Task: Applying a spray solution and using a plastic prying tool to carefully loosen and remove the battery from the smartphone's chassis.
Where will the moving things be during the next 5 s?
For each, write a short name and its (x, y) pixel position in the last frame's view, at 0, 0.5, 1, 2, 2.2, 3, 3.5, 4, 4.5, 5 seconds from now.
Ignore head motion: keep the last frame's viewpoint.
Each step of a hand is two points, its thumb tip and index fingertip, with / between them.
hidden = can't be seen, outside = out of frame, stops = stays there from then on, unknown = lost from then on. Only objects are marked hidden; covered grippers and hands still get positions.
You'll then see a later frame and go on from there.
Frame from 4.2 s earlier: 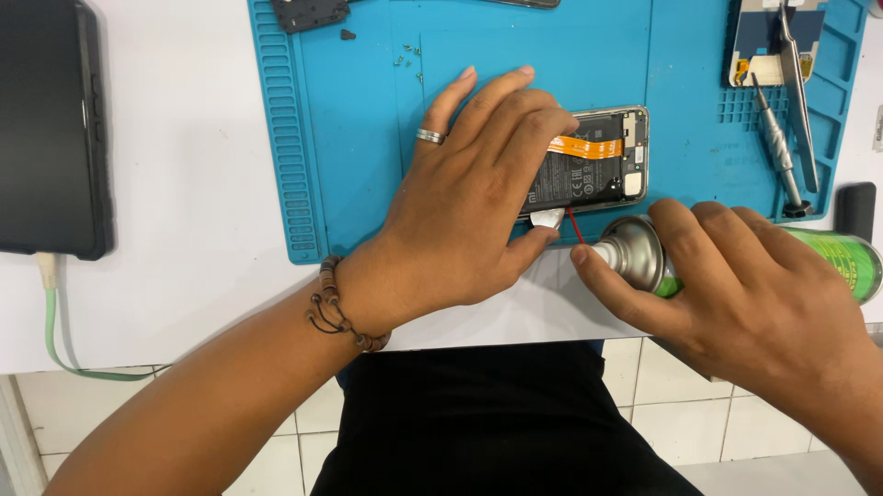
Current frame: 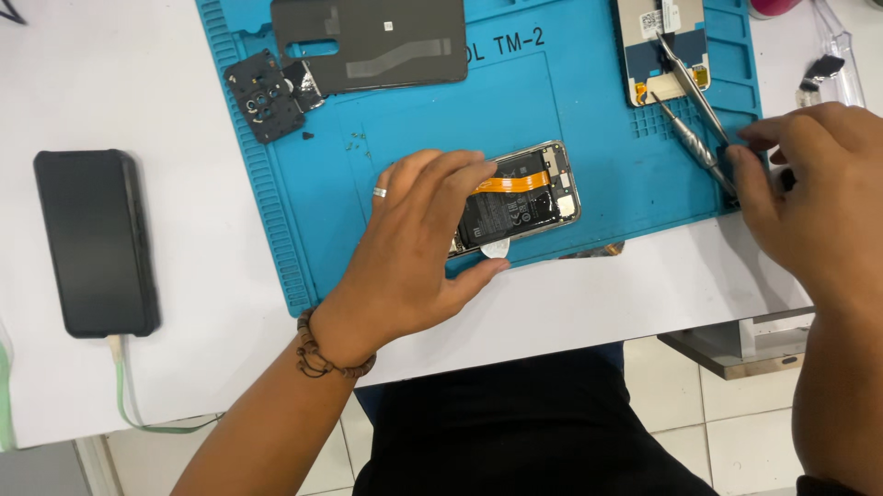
opened smartphone with battery and orange flex cable: (502, 198) (505, 208) (560, 259) (661, 297) stops
metal tweezers: (698, 95) (738, 113) (767, 290) (684, 396) (684, 400) (682, 409) (678, 398) (678, 404) (684, 400) (687, 405)
small whitish prying pick: (495, 249) (497, 259) (551, 309) (644, 346) stops
left hand: (506, 261)/(494, 170) (487, 255)/(496, 179) (532, 308)/(544, 224) (627, 347)/(657, 282) (623, 345)/(653, 280) (620, 345)/(650, 274) (622, 344)/(651, 273) (630, 358)/(655, 275) (633, 353)/(653, 278) (627, 349)/(652, 277)
right hand: (744, 148)/(752, 133) (774, 139)/(789, 124) (776, 292)/(763, 290) (653, 360)/(634, 359) (653, 358)/(635, 360) (639, 349)/(632, 360) (638, 351)/(633, 382) stops

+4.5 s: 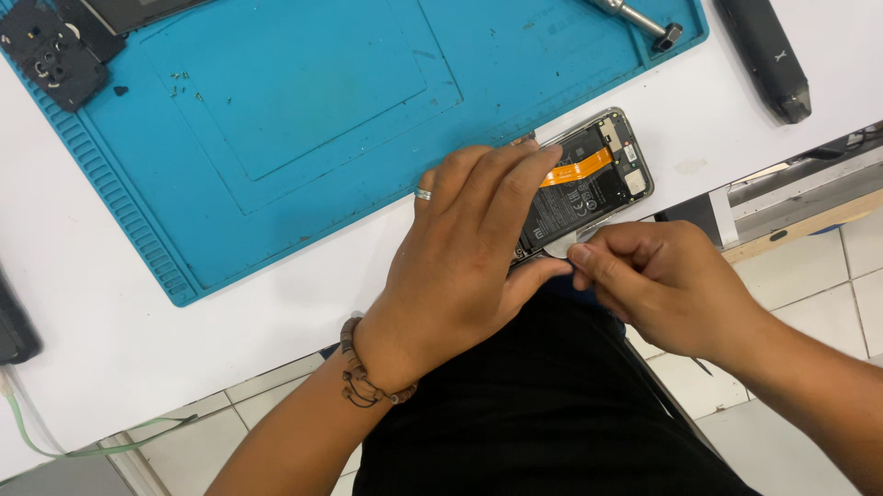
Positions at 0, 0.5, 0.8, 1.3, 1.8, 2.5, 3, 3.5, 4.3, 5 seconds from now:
opened smartphone with battery and orange flex cable: (571, 183) (574, 182) (576, 180) (577, 178) (576, 179) (580, 190) (582, 186) (583, 185) (583, 181) (589, 179)
metal tweezers: (637, 303) (642, 308) (626, 303) (626, 295) (624, 293) (629, 302) (646, 312) (679, 274) (678, 250) (686, 273)
small whitish prying pick: (560, 247) (563, 246) (563, 243) (564, 240) (563, 242) (569, 248) (574, 250) (574, 246) (586, 236) (590, 234)
left hand: (562, 261)/(553, 161) (559, 259)/(551, 159) (565, 254)/(551, 159) (565, 254)/(548, 159) (561, 253)/(546, 161) (563, 263)/(555, 157) (582, 269)/(553, 158) (575, 275)/(561, 166) (557, 267)/(557, 167) (602, 254)/(581, 158)
right hand: (576, 248)/(587, 296) (580, 252)/(582, 296) (578, 255)/(576, 291) (575, 253)/(574, 290) (575, 252)/(570, 285) (576, 253)/(571, 289) (585, 247)/(584, 289) (628, 269)/(634, 260) (605, 229)/(603, 238) (662, 260)/(655, 275)

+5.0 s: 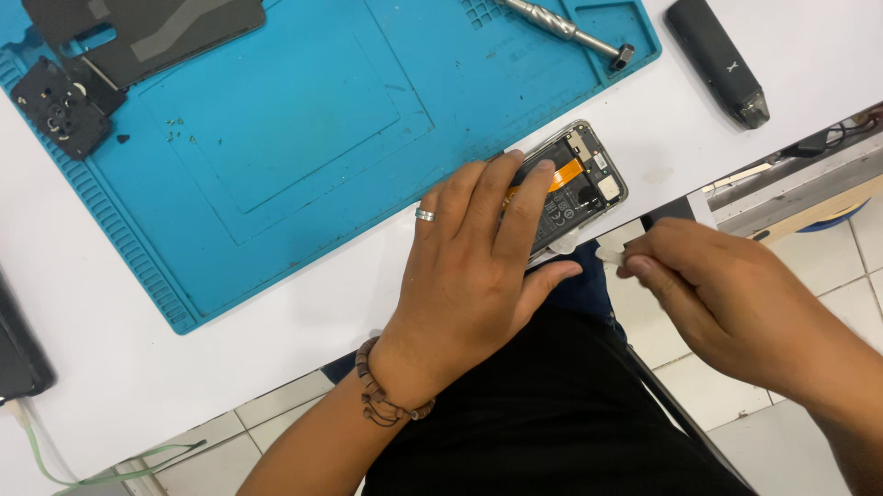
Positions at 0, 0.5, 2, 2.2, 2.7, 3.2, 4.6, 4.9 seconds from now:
metal tweezers: (662, 276) (645, 278) (631, 275) stops
left hand: (577, 262)/(544, 173) (572, 244)/(540, 166) (566, 241)/(529, 165) (568, 237)/(530, 163) stops
right hand: (638, 264)/(634, 279) (617, 252)/(623, 299) (593, 249)/(625, 291) (586, 248)/(601, 286) (583, 247)/(594, 279) (595, 249)/(613, 292) (588, 247)/(617, 279) (587, 249)/(612, 284)

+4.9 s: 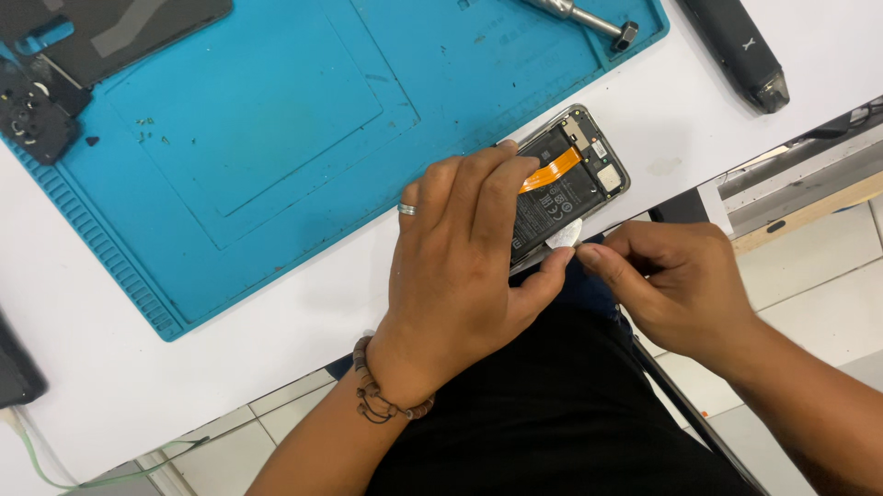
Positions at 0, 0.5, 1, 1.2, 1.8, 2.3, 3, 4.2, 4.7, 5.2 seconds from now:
metal tweezers: (635, 277) (637, 275) (639, 270) (639, 267) (635, 269) (636, 268) (639, 269) (670, 268) (649, 275) (629, 276)
left hand: (570, 241)/(528, 163) (561, 242)/(525, 166) (567, 233)/(542, 155) (569, 232)/(540, 167) (567, 228)/(540, 165) (570, 230)/(540, 168) (573, 239)/(541, 167) (555, 263)/(533, 167) (546, 262)/(518, 185) (549, 242)/(533, 161)
right hand: (585, 248)/(612, 284) (607, 252)/(623, 284) (608, 247)/(613, 282) (612, 239)/(619, 290) (600, 246)/(623, 281) (593, 240)/(621, 272) (589, 241)/(606, 266) (598, 240)/(588, 227) (593, 238)/(611, 249) (581, 248)/(576, 245)

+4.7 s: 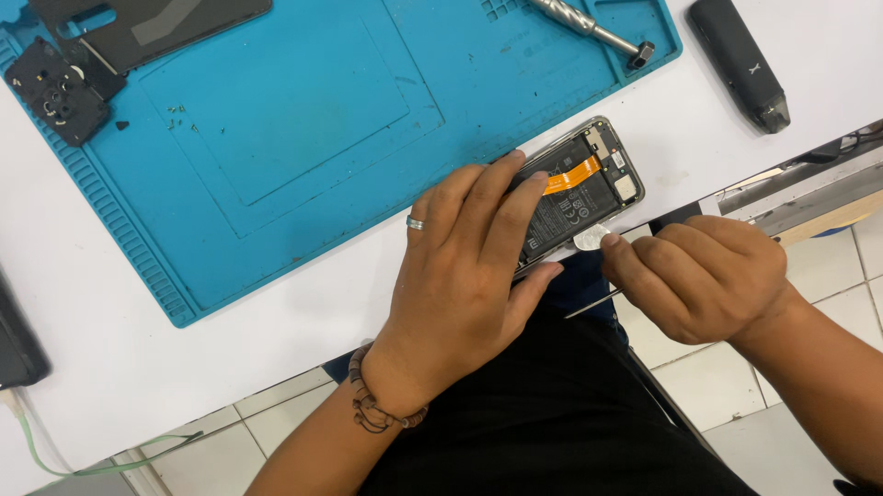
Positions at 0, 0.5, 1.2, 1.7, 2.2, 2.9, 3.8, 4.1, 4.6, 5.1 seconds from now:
metal tweezers: (658, 276) (640, 276) (666, 262) (648, 292) (643, 289) (640, 289) (634, 284) (639, 286) (644, 283) (650, 283)
small whitish prying pick: (590, 238) (574, 238) (577, 239) (572, 241) (573, 238) (578, 233) stops
left hand: (560, 261)/(539, 184) (565, 241)/(556, 161) (562, 247)/(555, 166) (576, 247)/(561, 165) (576, 245)/(558, 161) (584, 234)/(554, 156) (584, 234)/(551, 153) (577, 242)/(548, 156) (582, 247)/(552, 160) (591, 244)/(565, 152)
right hand: (606, 239)/(621, 251) (595, 248)/(589, 245) (596, 277)/(622, 231) (624, 269)/(629, 310) (611, 253)/(601, 292) (593, 254)/(604, 300) (591, 252)/(591, 283) (591, 251)/(592, 279) (598, 254)/(601, 281) (615, 250)/(621, 288)

